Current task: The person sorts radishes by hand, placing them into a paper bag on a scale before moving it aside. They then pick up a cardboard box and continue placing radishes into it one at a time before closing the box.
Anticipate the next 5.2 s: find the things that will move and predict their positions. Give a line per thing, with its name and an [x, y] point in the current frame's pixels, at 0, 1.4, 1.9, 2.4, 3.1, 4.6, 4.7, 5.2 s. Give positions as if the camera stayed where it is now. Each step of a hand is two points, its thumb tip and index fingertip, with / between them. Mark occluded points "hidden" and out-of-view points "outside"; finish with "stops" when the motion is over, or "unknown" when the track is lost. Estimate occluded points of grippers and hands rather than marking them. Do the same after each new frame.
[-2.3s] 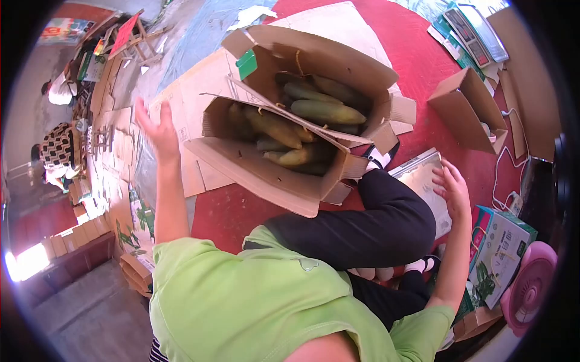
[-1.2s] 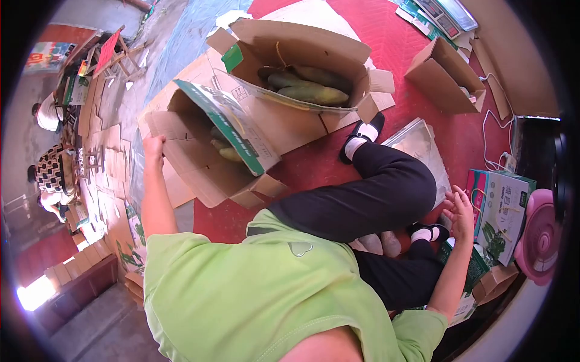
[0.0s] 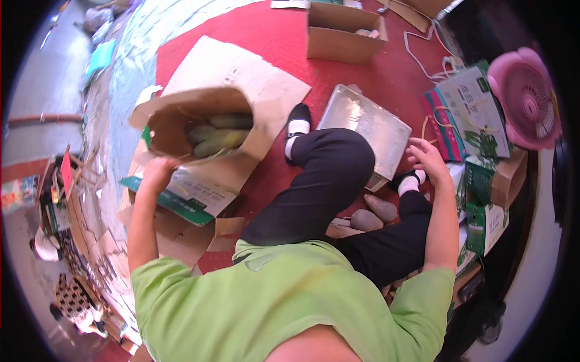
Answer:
digital scale with green display: [367, 131] [380, 148] [386, 149] [399, 152] [384, 188] stops
cardboard gift box with yellow handles: [497, 181] [497, 181] [497, 181] [502, 179] [481, 216] [393, 133] [390, 131] [390, 127]
left hand: [173, 169]/[178, 165] [420, 210]/[430, 205] [399, 183]/[405, 174] [403, 183]/[410, 174] [394, 181]/[402, 169] [387, 170]/[388, 161] [384, 172]/[388, 163] [384, 164]/[390, 156]
right hand: [411, 147]/[410, 141] [434, 174]/[437, 166] [497, 183]/[501, 181] [496, 191]/[499, 191] [483, 259]/[484, 256] [464, 182]/[466, 179] [465, 196]/[468, 192] [365, 252]/[364, 254]

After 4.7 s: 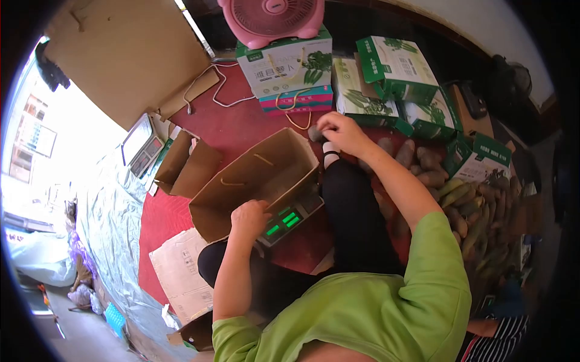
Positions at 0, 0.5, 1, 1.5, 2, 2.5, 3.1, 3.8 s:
long brownish radish: hidden [379, 204] [379, 204] [379, 204] [376, 202] [378, 200] [350, 132] [262, 187]
left hand: [269, 216]/[266, 208] [268, 210]/[266, 201] [277, 206]/[275, 199] [272, 211]/[271, 200] stops
right hand: [326, 133]/[321, 129] [379, 230]/[381, 230] [383, 245]/[381, 243] [391, 223]/[393, 215] [378, 214]/[387, 198] [377, 212]/[389, 201] [358, 151]/[364, 129] [281, 186]/[268, 173]

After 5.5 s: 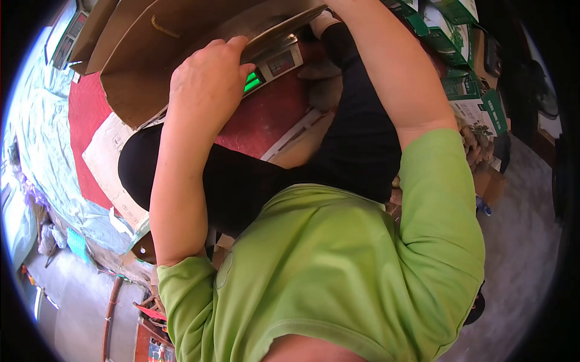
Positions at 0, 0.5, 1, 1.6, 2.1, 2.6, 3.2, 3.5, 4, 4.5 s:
cardboard gift box with yellow handles: hidden hidden [189, 48] [216, 27] stops

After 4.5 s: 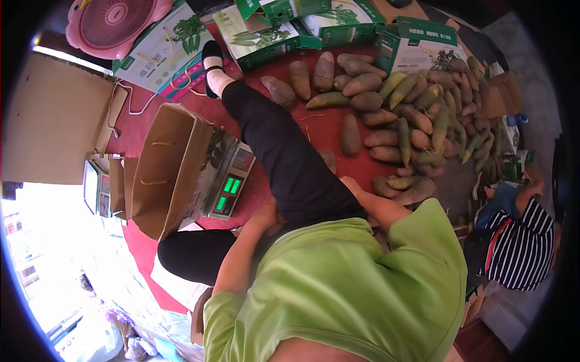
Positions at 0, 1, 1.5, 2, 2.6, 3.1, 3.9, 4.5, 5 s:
left hand: [283, 221]/[275, 200] [281, 217]/[275, 210] [250, 203]/[243, 191] [185, 196]/[175, 189] stops
right hand: [331, 189]/[333, 188] [328, 186]/[331, 186] [330, 187]/[331, 184] [332, 186]/[331, 182] [329, 187]/[330, 185] [328, 178]/[328, 178] [341, 129]/[348, 120] [342, 143]/[359, 132] [337, 146]/[349, 132]

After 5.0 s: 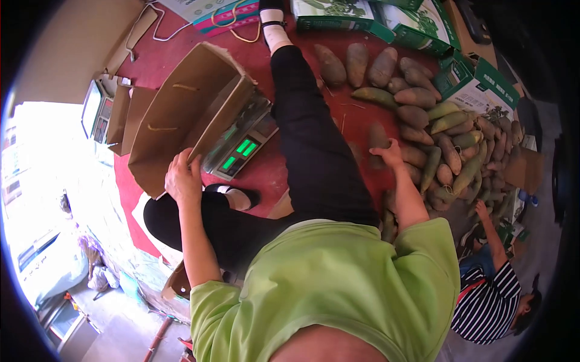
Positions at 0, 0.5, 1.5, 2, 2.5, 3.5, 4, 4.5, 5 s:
oval brownish radish: [378, 143] [329, 58] hidden hidden hidden hidden hidden hidden hidden
small yellow-green radish: hidden hidden hidden hidden [408, 205] [410, 198] [375, 87] hidden hidden
right hand: [372, 150]/[387, 139] [329, 91]/[343, 50] [193, 136]/[188, 126] [359, 107]/[360, 99] [411, 202]/[413, 199] [408, 193]/[412, 187] [386, 100]/[397, 84] [196, 133]/[191, 120] [383, 156]/[386, 150]

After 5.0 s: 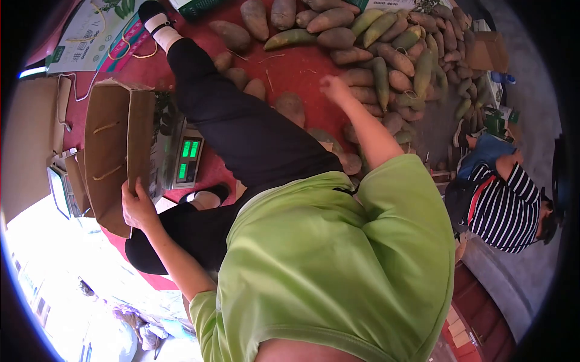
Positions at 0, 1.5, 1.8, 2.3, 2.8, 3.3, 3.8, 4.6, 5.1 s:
cardboard gift box with yellow handles: [122, 154] [114, 159] [112, 162] [116, 159] [122, 155] [122, 154] [116, 155] [112, 164] [122, 156]
plump green radish: [324, 139] [296, 36] [134, 37] [116, 163] [116, 163] [116, 163] [116, 163] [116, 163] hidden
short reddish-brown radish: [349, 163] [349, 163] [349, 163] [349, 163] [349, 163] [337, 134] [324, 104] [104, 146] [124, 132]
right hand: [320, 90]/[320, 83] [297, 39]/[316, 15] [140, 33]/outside [155, 75]/[154, 56] [328, 146]/[330, 132] [335, 150]/[334, 137] [321, 117]/[329, 95] [112, 138]/[94, 135] [323, 86]/[323, 76]

